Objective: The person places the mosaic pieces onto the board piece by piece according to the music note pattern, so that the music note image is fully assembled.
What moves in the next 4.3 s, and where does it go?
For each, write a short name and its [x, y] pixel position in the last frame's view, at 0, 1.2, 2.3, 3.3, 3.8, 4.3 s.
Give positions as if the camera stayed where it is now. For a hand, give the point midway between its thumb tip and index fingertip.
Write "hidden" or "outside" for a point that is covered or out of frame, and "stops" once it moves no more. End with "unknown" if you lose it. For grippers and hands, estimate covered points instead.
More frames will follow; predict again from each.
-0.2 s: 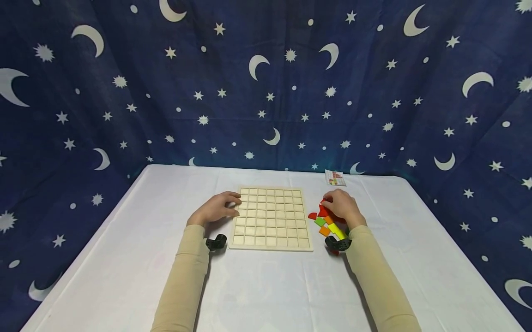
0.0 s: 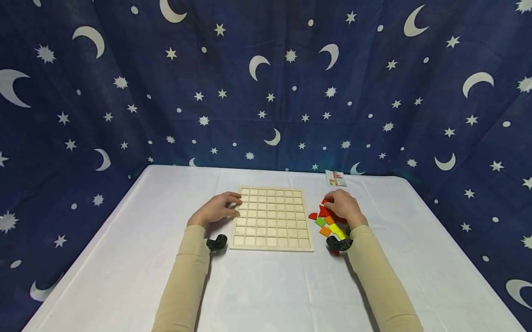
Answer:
red square tile: [326, 203] [286, 190] [270, 191] stops
right hand: [327, 203] [288, 192] [271, 193] [319, 193] [325, 208] [323, 209]

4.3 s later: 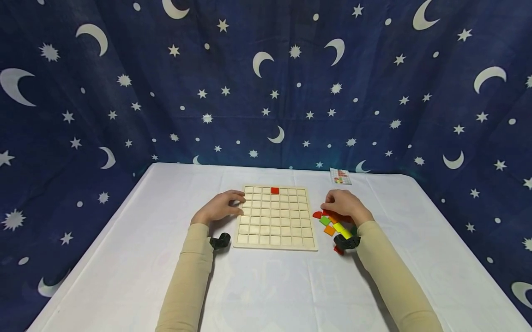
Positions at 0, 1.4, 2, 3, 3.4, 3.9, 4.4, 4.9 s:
red triangle tile: [325, 207] [317, 193] [290, 188] [282, 191] stops
right hand: [327, 207] [316, 196] [289, 190] [284, 191] [288, 188] [329, 184] [344, 191] [348, 194]

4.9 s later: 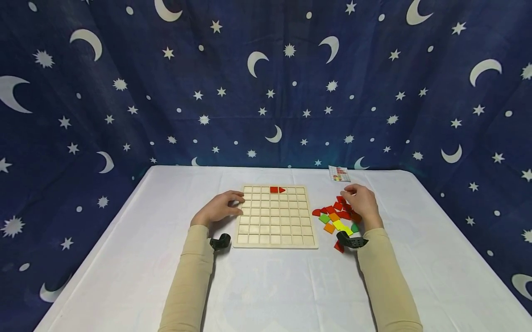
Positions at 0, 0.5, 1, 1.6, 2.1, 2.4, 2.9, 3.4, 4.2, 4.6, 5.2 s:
red square tile: [341, 199] [340, 199] [340, 197] [325, 189] [289, 191] [278, 195] [273, 196] stops
right hand: [346, 192] [344, 198] [342, 198] [326, 191] [288, 194] [278, 195] [276, 197] [275, 197] [279, 195] [318, 191] [347, 201]

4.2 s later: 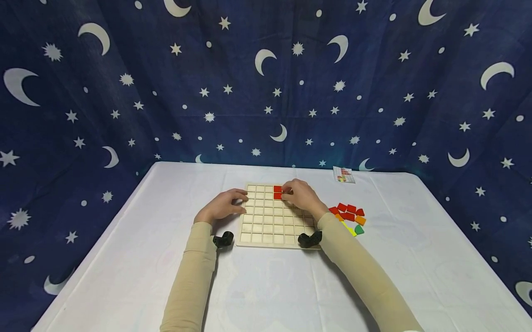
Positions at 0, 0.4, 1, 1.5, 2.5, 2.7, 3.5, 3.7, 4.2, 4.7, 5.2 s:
red square tile: [351, 209] [351, 209] [351, 209] [351, 209] [351, 206] [351, 206] [333, 193] [322, 192] [298, 194] [288, 196] [287, 196]
right hand: [284, 194] [322, 192] [351, 202] [356, 211] [353, 209] [352, 209] [333, 196] [321, 194] [297, 196] [289, 196] [288, 197]

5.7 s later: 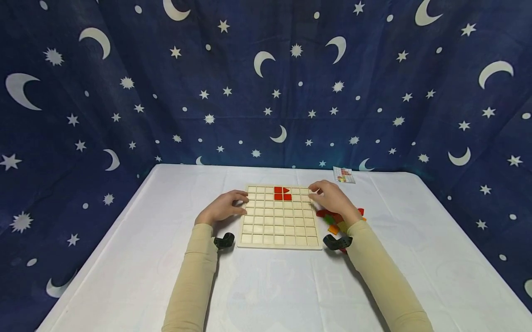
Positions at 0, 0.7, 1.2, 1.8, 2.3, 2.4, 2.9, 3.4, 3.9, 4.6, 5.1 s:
red triangle tile: [328, 212] [328, 212] [328, 212] [328, 211] [328, 209] [328, 205] [318, 200] [309, 194] [299, 197] stops
right hand: [311, 193] [347, 202] [332, 206] [328, 213] [327, 211] [326, 208] [324, 205] [307, 197] [299, 199] [297, 198] [305, 195]

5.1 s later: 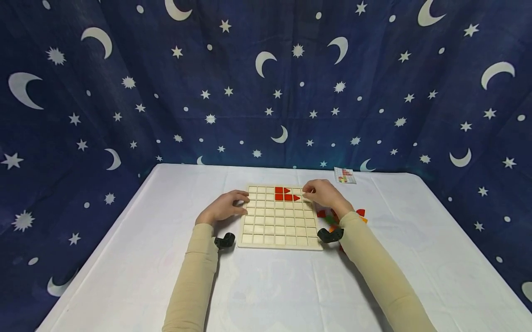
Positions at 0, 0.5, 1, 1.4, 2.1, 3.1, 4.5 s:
red square tile: [344, 206] [344, 206] [344, 206] [344, 206] [344, 206] [298, 201] [280, 204]
right hand: [306, 195] [339, 195] [356, 208] [349, 208] [346, 208] [299, 203] [290, 202]

